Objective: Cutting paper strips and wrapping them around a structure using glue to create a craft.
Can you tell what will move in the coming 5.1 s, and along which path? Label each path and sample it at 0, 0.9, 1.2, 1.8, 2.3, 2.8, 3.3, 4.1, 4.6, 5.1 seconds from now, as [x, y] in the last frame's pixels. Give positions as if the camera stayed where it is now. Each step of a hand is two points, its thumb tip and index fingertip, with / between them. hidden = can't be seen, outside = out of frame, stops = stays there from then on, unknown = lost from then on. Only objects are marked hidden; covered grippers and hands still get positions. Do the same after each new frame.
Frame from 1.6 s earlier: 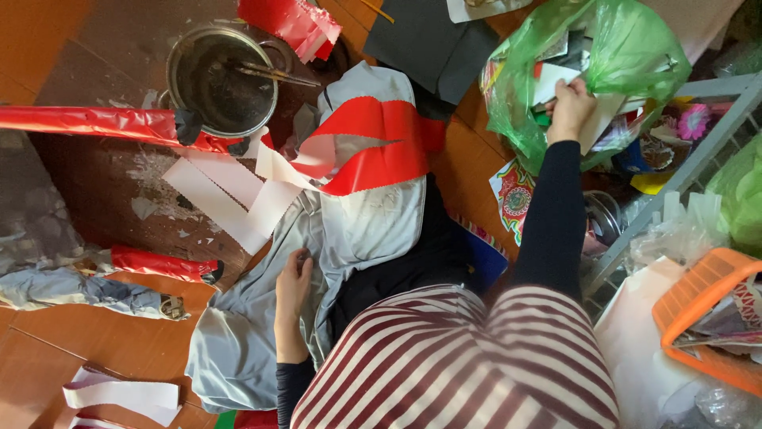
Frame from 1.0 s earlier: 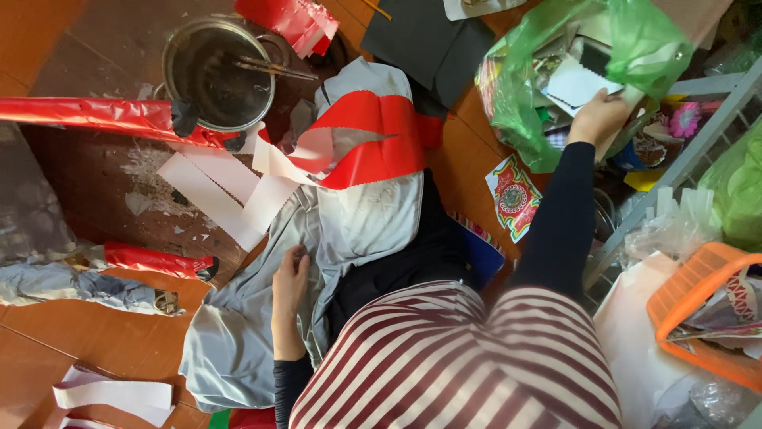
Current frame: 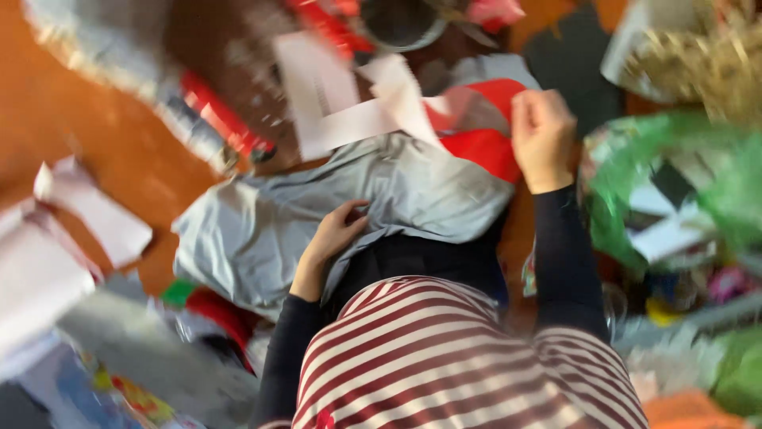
green plastic bag of paper scraps: [673, 191] [673, 191] [673, 191] [673, 191] [673, 191] [673, 191] [673, 191] [632, 213] [638, 213] [644, 213]
left hand: [366, 221]/[366, 204] [180, 187]/[205, 161] [218, 143]/[210, 139] [224, 214]/[208, 208] [332, 192]/[330, 188] [405, 234]/[411, 220] [425, 236]/[444, 227] stops
right hand: [519, 99]/[522, 102] [308, 233]/[294, 220] [333, 238]/[320, 227] [330, 239]/[319, 229] [324, 228]/[322, 217] [452, 131]/[449, 124] [594, 207]/[598, 203] [695, 188]/[750, 194] [597, 188]/[616, 182] [567, 193]/[567, 183]

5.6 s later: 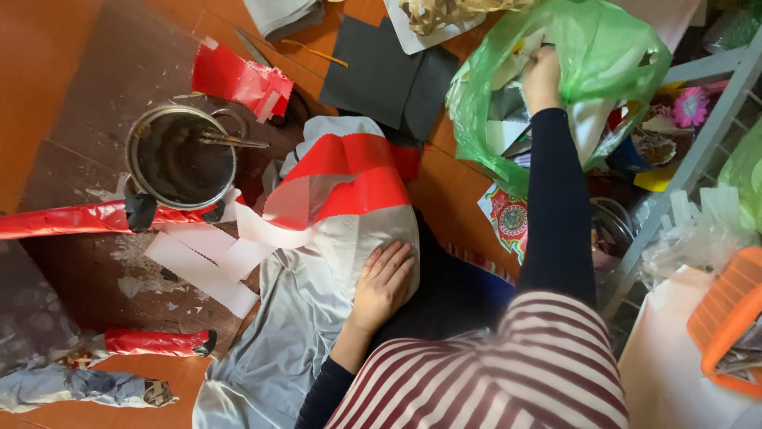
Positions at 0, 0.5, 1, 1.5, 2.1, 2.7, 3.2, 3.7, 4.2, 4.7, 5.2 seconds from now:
white and gold foil paper scrap: hidden hidden hidden hidden [545, 117] [353, 53] stops
small white paper with zigzag edge: hidden hidden hidden hidden hidden hidden hidden [541, 90] [457, 115] [335, 62] [302, 80]
right hand: [531, 58]/[530, 54] [554, 39]/[554, 38] [542, 95]/[542, 98] [554, 52]/[562, 55] [589, 89]/[597, 86] [496, 102]/[497, 115] [520, 70]/[533, 66] [563, 74]/[562, 80] [499, 109]/[500, 97] [369, 57]/[368, 45] [525, 89]/[523, 84]

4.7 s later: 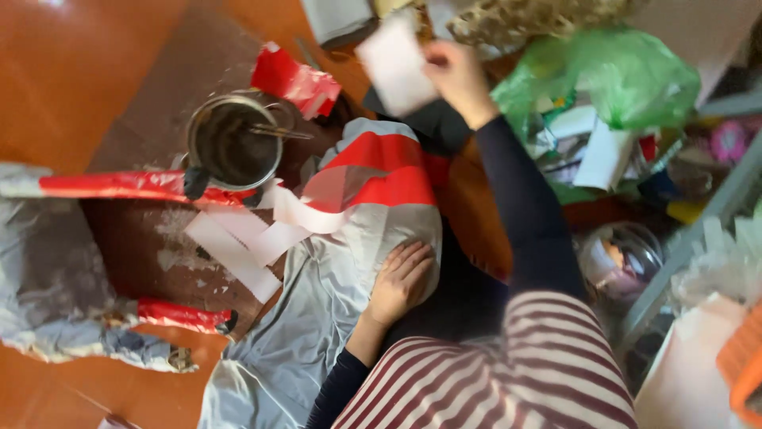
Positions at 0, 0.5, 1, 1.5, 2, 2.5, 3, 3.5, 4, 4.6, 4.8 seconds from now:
green plastic bag of paper scraps: [593, 107] [593, 107] [590, 115] [590, 121] [590, 121] [590, 123] [589, 117] [589, 117] [589, 117] [595, 122] [609, 118]
small white paper with zigzag edge: [396, 66] [357, 74] stops
right hand: [425, 66]/[426, 55] [569, 118]/[567, 113] [498, 133]/[505, 114] [571, 150]/[611, 136] [519, 119]/[552, 96] [609, 132]/[618, 120] [523, 100]/[555, 71] [572, 107]/[585, 91] [525, 91]/[557, 64] [649, 72]/[652, 63] [719, 56]/[719, 45]

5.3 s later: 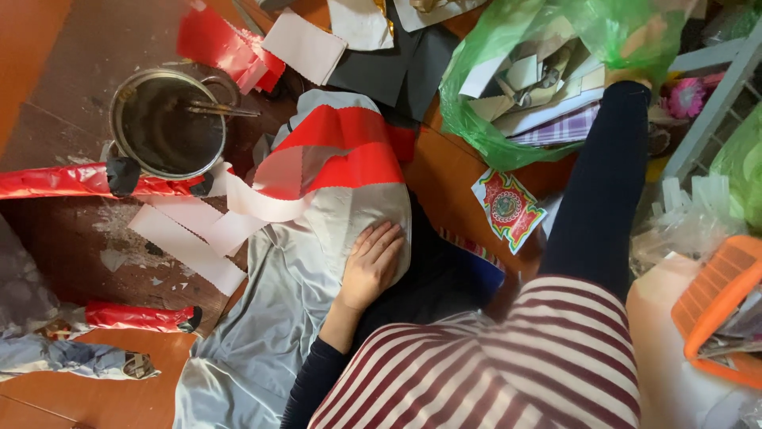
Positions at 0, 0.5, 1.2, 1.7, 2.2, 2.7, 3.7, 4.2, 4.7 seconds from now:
green plastic bag of paper scraps: [560, 72] [535, 56] stops
creased white paper sheet: hidden [544, 95] [236, 282] [262, 282] [285, 300] [298, 297] [265, 325] [264, 312] [269, 326]
left hand: [393, 257]/[402, 238] [394, 247]/[398, 229] [265, 305]/[270, 308] [262, 326]/[256, 315] [256, 359]/[254, 342] [196, 375]/[222, 341] [249, 349]/[243, 342] [236, 341]/[225, 329] [267, 346]/[267, 337]
right hand: [651, 11]/outside [568, 69]/[576, 71] [221, 271]/[203, 262] [278, 267]/[286, 263] [269, 259]/[263, 267] [278, 256]/[273, 268] [274, 303]/[273, 300] [286, 298]/[286, 292] [260, 339]/[212, 344]

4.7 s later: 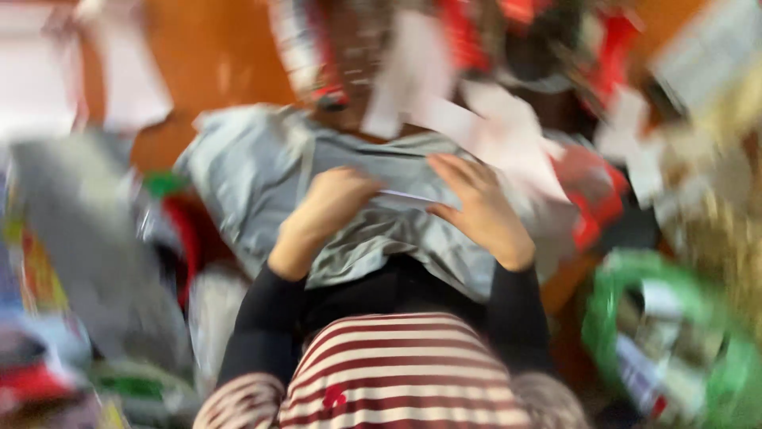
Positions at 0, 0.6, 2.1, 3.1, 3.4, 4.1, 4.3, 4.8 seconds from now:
creased white paper sheet: [405, 199] [422, 165] [512, 257] [535, 266] stops
black paper sheet: [629, 210] [629, 210] [629, 210] [633, 234] [636, 233] outside [645, 113] [419, 176]
left hand: [366, 198]/[373, 194] [259, 193]/[248, 176] [471, 225]/[482, 217] [477, 216]/[484, 207] [471, 209]/[480, 200] [455, 191]/[463, 180] [466, 178]/[461, 130] [412, 177]/[417, 162]
right hand: [428, 208]/[421, 170] [460, 175]/[457, 175] [622, 231]/[630, 227] [611, 254]/[623, 251] [613, 242]/[603, 250] [761, 234]/outside [674, 213]/[667, 210] [615, 176]/[654, 142]

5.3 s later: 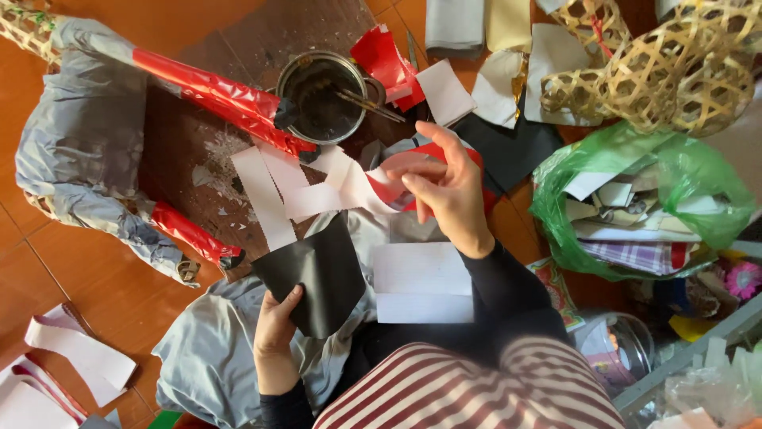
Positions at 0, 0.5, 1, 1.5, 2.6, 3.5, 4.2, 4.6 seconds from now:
black paper sheet: [313, 276] [321, 278] [319, 278] [319, 278] [326, 281] [327, 278] [316, 282] [277, 293]
black-handled scissors: [413, 57] [413, 57] [413, 57] [413, 57] [413, 57] [412, 58] [476, 97] [446, 191]
left hand: [298, 288]/[298, 274] [308, 289]/[311, 280] [306, 289]/[309, 279] [307, 290]/[311, 279] [314, 291]/[319, 285] [312, 290]/[314, 281] [309, 297]/[308, 280] [294, 301]/[297, 290]
right hand: [408, 179]/[419, 127] [557, 415]/[548, 392] [560, 418]/[549, 393] [571, 411]/[545, 399] [563, 394]/[531, 382] [406, 105]/[419, 99] [483, 95]/[479, 76] [451, 204]/[432, 179]

